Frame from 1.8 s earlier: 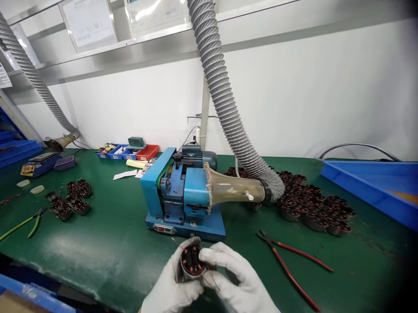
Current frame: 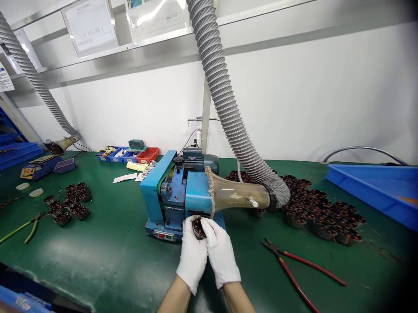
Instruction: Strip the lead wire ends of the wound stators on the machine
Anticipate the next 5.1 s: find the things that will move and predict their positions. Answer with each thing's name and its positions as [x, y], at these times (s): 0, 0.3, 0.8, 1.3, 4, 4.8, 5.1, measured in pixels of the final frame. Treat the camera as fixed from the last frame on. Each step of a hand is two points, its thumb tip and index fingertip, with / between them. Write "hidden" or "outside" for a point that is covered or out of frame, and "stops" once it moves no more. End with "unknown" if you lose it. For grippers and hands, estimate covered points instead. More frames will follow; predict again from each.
black stator with copper windings: [199, 229] [200, 265] [207, 277] [201, 239] hidden hidden hidden
black stator with copper windings: hidden hidden hidden hidden [248, 262] [202, 295] [201, 265]
left hand: [206, 230]/[200, 218] [210, 274]/[198, 243] [212, 284]/[203, 249] [210, 244]/[200, 227] [223, 306]/[216, 275] [214, 306]/[202, 272] [203, 268]/[199, 244]
right hand: [203, 219]/[196, 220] [207, 251]/[202, 250] [204, 245]/[201, 241] [202, 231]/[199, 227] [249, 276]/[253, 276] [251, 247]/[244, 241] [196, 252]/[192, 246]

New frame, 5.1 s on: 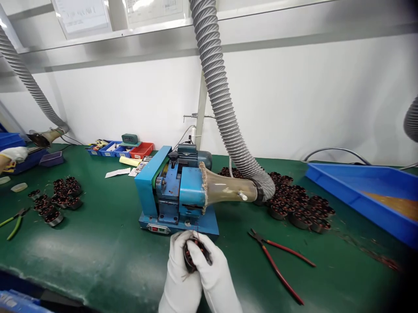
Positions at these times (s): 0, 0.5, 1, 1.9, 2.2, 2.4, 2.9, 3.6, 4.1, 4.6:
black stator with copper windings: [194, 254] [189, 221] [190, 234] [192, 259] [189, 270] [178, 256] [184, 250] [192, 243] [192, 219] [193, 259]
left hand: [195, 257]/[193, 235] [196, 223]/[188, 212] [200, 235]/[189, 222] [196, 264]/[191, 243] [194, 281]/[190, 243] [194, 274]/[182, 241] unknown
right hand: [189, 243]/[186, 237] [192, 211]/[187, 214] [192, 220]/[186, 221] [196, 247]/[188, 240] [201, 253]/[197, 235] [212, 254]/[207, 240] [226, 239]/[220, 238] [200, 228]/[196, 224] [197, 212]/[192, 210] [201, 286]/[192, 252]

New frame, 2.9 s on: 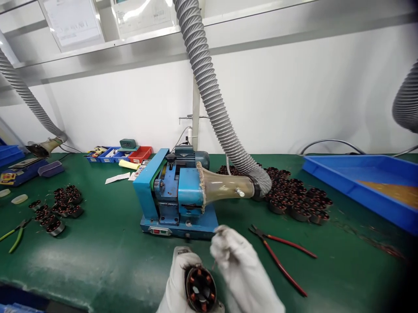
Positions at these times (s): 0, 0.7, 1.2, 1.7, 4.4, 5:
black stator with copper windings: [185, 250] [193, 242] [192, 219] [194, 258] hidden hidden
black stator with copper windings: hidden hidden hidden hidden [202, 281] [192, 220]
right hand: [222, 234]/[218, 234] [199, 226]/[195, 223] [195, 211]/[191, 210] [202, 284]/[192, 250] [228, 225]/[223, 223] [196, 212]/[191, 211]

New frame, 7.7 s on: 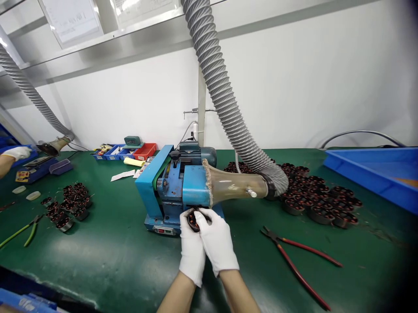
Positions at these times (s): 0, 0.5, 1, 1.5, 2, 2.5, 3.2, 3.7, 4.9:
black stator with copper windings: [195, 221] [196, 221] [197, 258] [155, 271] [149, 272] [152, 283] [136, 267] hidden hidden
left hand: [202, 220]/[194, 214] [205, 218]/[196, 214] [205, 250]/[193, 239] [145, 253]/[170, 256] [137, 266]/[160, 257] [142, 294]/[160, 259] [144, 272]/[134, 258] [131, 256]/[126, 244] unknown
right hand: [197, 213]/[194, 213] [200, 214]/[197, 214] [201, 245]/[198, 238] [197, 262]/[194, 262] [208, 270]/[205, 266] [206, 271]/[203, 266] [208, 273]/[203, 269] [211, 274]/[203, 279] [235, 194]/[237, 191]

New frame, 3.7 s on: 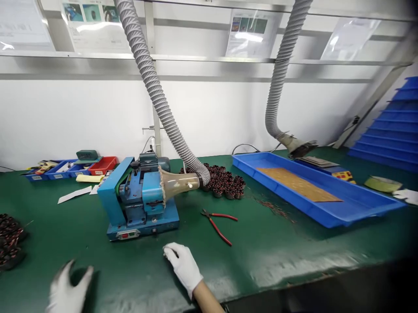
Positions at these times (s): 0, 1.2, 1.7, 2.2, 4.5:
black stator with copper windings: hidden hidden [186, 215] [162, 251] hidden
right hand: [166, 248]/[162, 255] [184, 190]/[185, 187] [185, 216]/[185, 219] [160, 232]/[158, 230] [176, 212]/[174, 219]

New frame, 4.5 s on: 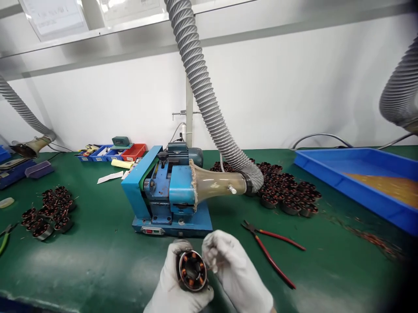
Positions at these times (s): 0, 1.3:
right hand: [215, 234]/[212, 244] [188, 211]/[183, 212]

